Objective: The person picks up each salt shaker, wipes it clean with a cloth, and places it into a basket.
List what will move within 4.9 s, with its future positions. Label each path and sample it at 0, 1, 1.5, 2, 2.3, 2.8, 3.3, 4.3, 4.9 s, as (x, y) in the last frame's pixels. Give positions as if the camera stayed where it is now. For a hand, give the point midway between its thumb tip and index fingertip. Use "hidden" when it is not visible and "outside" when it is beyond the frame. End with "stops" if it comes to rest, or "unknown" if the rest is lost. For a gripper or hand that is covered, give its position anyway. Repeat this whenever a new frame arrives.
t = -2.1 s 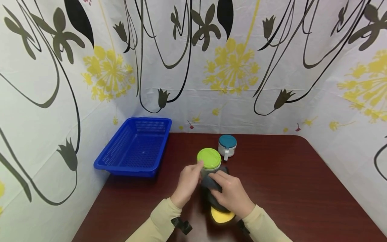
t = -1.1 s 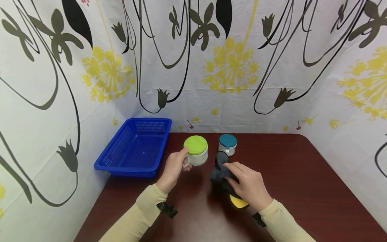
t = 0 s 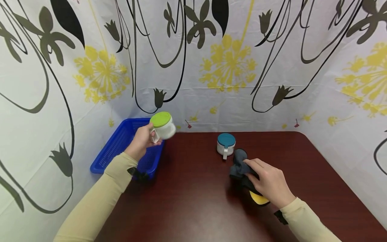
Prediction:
green-lidded salt shaker: (163, 126) hidden hidden (136, 135) stops
right hand: (248, 169) (254, 170) (254, 172) (252, 172) (252, 171) (253, 171) (251, 170) (255, 170) (256, 172)

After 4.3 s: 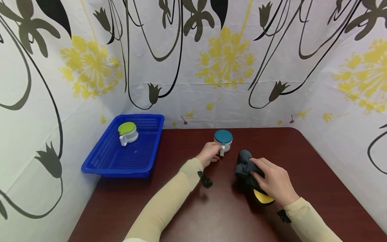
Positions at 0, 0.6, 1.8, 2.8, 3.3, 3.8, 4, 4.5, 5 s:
teal-lidded salt shaker: (223, 141) (223, 142) (217, 145) (223, 147) (221, 151) (218, 157) (216, 158) (212, 153) (211, 156)
gray and yellow cloth: (251, 177) (251, 178) (244, 171) (233, 173) (233, 176) (234, 169) (232, 171) (228, 178) (227, 180)
left hand: (225, 147) (227, 145) (220, 147) (223, 152) (221, 155) (216, 161) (214, 161) (210, 156) (207, 158)
right hand: (254, 167) (255, 169) (248, 161) (235, 161) (235, 163) (235, 156) (234, 157) (229, 162) (228, 165)

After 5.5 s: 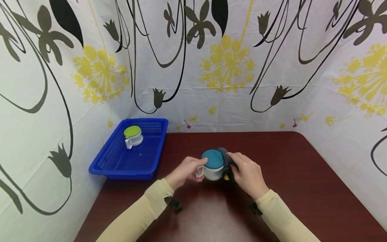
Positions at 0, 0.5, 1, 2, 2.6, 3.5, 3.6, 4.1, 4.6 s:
teal-lidded salt shaker: (212, 164) (212, 165) (213, 165) (213, 167) (212, 169) (213, 171) (214, 173) (215, 178) (215, 177)
gray and yellow cloth: (227, 167) (227, 168) (232, 182) (232, 175) (232, 178) (235, 183) (236, 183) (236, 182) (238, 191)
right hand: (232, 160) (231, 161) (232, 165) (232, 162) (230, 165) (231, 168) (232, 167) (231, 168) (230, 174)

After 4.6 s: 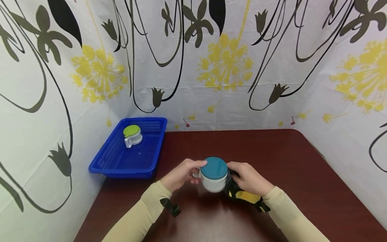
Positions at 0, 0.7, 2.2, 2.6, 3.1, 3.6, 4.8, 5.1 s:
teal-lidded salt shaker: (213, 174) (212, 174) (218, 186) (220, 194) (222, 198) (225, 200) (218, 182) (213, 170)
gray and yellow cloth: (236, 188) (235, 188) (236, 189) (232, 178) (233, 182) (237, 194) (238, 181) (238, 178)
left hand: (210, 168) (209, 168) (212, 180) (215, 185) (216, 189) (219, 189) (213, 174) (208, 166)
right hand: (229, 171) (228, 171) (223, 172) (225, 168) (224, 171) (220, 184) (232, 167) (234, 164)

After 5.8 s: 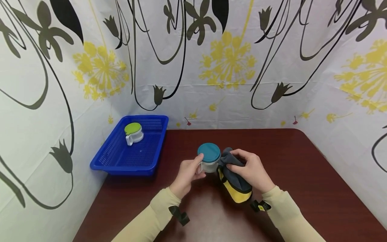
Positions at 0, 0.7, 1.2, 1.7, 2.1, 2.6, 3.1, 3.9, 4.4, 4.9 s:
teal-lidded salt shaker: (209, 157) (210, 156) (212, 159) (216, 164) (215, 163) (214, 163) (217, 169) (219, 171) (219, 181) (219, 180)
gray and yellow cloth: (234, 175) (225, 171) (225, 175) (235, 172) (231, 174) (229, 176) (234, 171) (232, 171) (228, 175) (227, 174)
left hand: (204, 164) (211, 166) (214, 171) (216, 175) (217, 175) (218, 174) (217, 178) (219, 178) stops

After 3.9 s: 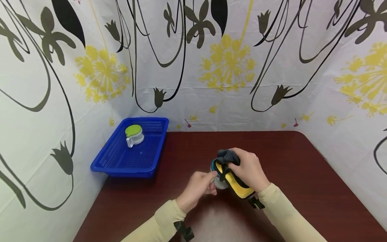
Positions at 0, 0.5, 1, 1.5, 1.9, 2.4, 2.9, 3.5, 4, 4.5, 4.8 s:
teal-lidded salt shaker: (218, 173) (218, 183) (218, 182) (222, 175) (222, 174) (224, 176) (222, 180) (222, 179) (220, 177) (215, 174) (212, 171)
gray and yellow cloth: (232, 173) (227, 177) (226, 176) (235, 168) (238, 153) (233, 163) (220, 162) (222, 160) (224, 160) (215, 159) (217, 159)
left hand: (218, 180) (219, 182) (219, 182) (217, 182) (217, 182) (219, 182) (218, 182) (217, 183) (216, 181) (210, 173) (208, 171)
right hand: (231, 158) (224, 165) (226, 162) (235, 154) (243, 147) (231, 155) (221, 165) (224, 161) (225, 159) (222, 165) (223, 166)

